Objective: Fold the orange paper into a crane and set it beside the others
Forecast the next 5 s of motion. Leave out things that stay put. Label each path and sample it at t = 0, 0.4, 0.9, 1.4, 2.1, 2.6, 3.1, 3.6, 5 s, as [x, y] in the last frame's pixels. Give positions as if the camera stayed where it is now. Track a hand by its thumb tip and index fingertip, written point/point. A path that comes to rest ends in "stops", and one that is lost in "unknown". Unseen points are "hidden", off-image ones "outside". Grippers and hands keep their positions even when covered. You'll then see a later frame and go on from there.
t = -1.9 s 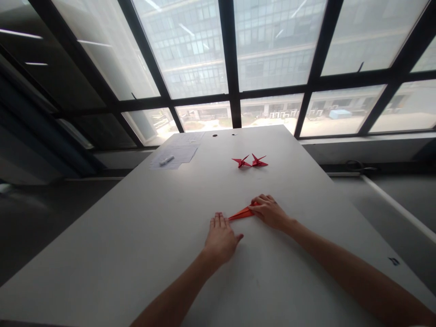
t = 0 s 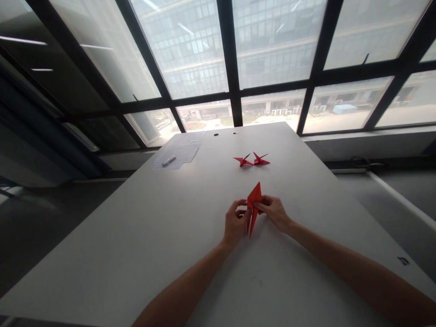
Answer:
left hand: [252, 208]/[248, 202] [253, 209]/[252, 210] [251, 213]/[252, 214] [248, 209]/[252, 210] [247, 208]/[247, 205] [250, 213]/[256, 210] [251, 209]/[245, 205] [251, 209]/[247, 202] [257, 211]/[259, 213]
right hand: [254, 203]/[253, 201] [254, 205]/[254, 204] [256, 202]/[256, 202] [257, 201]/[256, 200] [255, 204]/[253, 202] [257, 205]/[253, 203] [253, 212]/[248, 210] [252, 209]/[250, 208] [255, 202]/[255, 207]

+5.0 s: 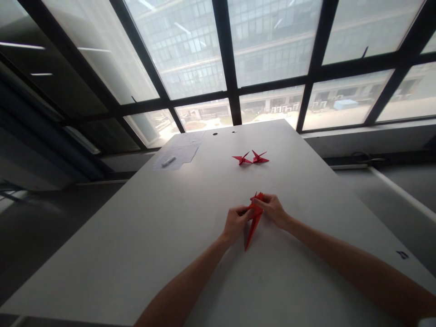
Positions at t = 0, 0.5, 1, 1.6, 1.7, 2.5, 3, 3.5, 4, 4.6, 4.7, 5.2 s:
orange origami paper crane: [255, 212] [240, 199] [242, 200] [246, 205] [247, 205] [246, 206] [245, 204] [247, 205] [247, 206] [247, 202] stops
left hand: [256, 209]/[258, 211] [238, 199]/[239, 199] [240, 201]/[242, 201] [244, 204]/[245, 206] [245, 204]/[247, 206] [243, 204]/[245, 202] [246, 207]/[245, 203] [255, 215]/[255, 210] [255, 218]/[255, 213] [252, 209]/[252, 209] stops
right hand: [254, 199]/[254, 204] [252, 206]/[249, 199] [252, 210]/[248, 200] [254, 213]/[252, 213] [255, 213]/[253, 214] [255, 215]/[251, 217] [254, 214]/[248, 213] [253, 205]/[254, 205] [251, 207]/[254, 205] [252, 203]/[253, 207] [252, 203]/[252, 208] [251, 204]/[251, 210]

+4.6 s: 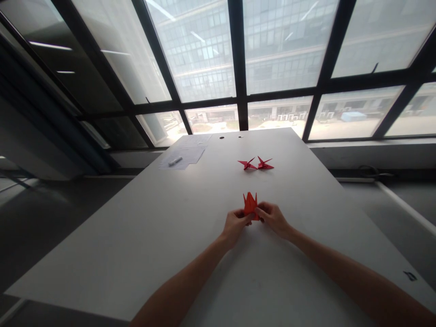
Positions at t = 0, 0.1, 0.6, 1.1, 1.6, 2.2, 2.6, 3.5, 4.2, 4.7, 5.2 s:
left hand: [256, 214]/[255, 214] [256, 215]/[255, 214] [254, 212]/[253, 213] [244, 203]/[246, 200] [244, 208]/[242, 208] [246, 210]/[247, 209] [247, 209]/[243, 207] [250, 211]/[249, 215] [246, 207]/[246, 202] [247, 209]/[248, 209] [238, 202]/[239, 200]

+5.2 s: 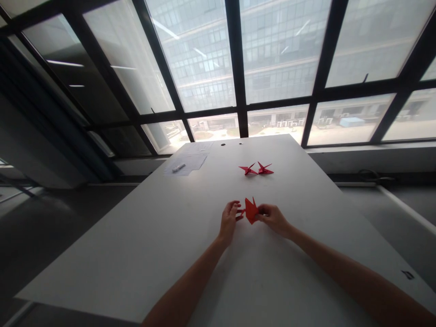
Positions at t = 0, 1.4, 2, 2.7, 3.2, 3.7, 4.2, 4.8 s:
orange origami paper crane: [251, 211] [256, 208] [251, 211] [251, 213] [252, 216] stops
left hand: [239, 205]/[241, 204] [246, 212]/[248, 207] [251, 215]/[245, 205] [251, 220]/[250, 209] [253, 216]/[254, 214] [252, 214]/[253, 212] stops
right hand: [255, 216]/[255, 215] [257, 210]/[254, 208] [254, 214]/[259, 205] [255, 217]/[253, 205] [256, 214]/[256, 213] [254, 214]/[253, 214] stops

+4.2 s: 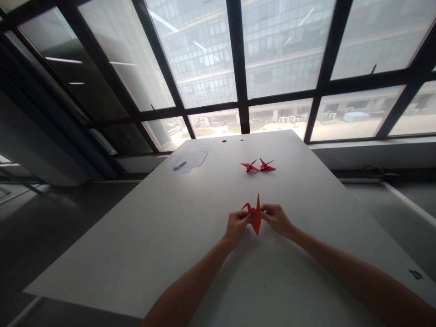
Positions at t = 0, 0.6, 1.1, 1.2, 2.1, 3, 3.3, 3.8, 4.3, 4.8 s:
orange origami paper crane: [255, 217] [256, 215] [253, 214] [252, 214] [242, 202] [233, 170] stops
left hand: [255, 213]/[256, 214] [253, 211]/[254, 212] [250, 207]/[249, 208] [248, 206]/[248, 208] [239, 199]/[240, 197] [222, 167]/[222, 166] [237, 194]/[234, 186] [261, 213]/[257, 201] [260, 213]/[258, 201] [242, 189]/[243, 186]
right hand: [257, 211]/[257, 216] [258, 210]/[256, 213] [257, 213]/[254, 213] [259, 209]/[255, 208] [262, 211]/[257, 205] [268, 204]/[263, 205] [269, 201]/[264, 193] [263, 211]/[262, 197] stops

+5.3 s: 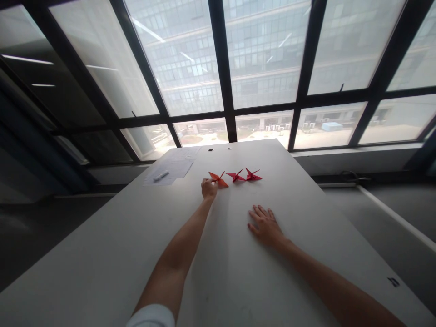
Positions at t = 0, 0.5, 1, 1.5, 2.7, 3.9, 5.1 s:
orange origami paper crane: [218, 180] [242, 218] [250, 217] [254, 199] [230, 198] [239, 203] [238, 203]
left hand: [218, 181]/[217, 181] [235, 212]/[235, 215] [246, 216]/[246, 211] [239, 207]/[240, 206] [229, 198]/[230, 203] [237, 201]/[235, 200] [233, 201]/[233, 201]
right hand: [250, 225]/[249, 212] [247, 223]/[248, 208] [253, 216]/[252, 215] [256, 198]/[256, 200] [239, 203]/[238, 204] [241, 200]/[241, 204] [242, 199]/[241, 203]

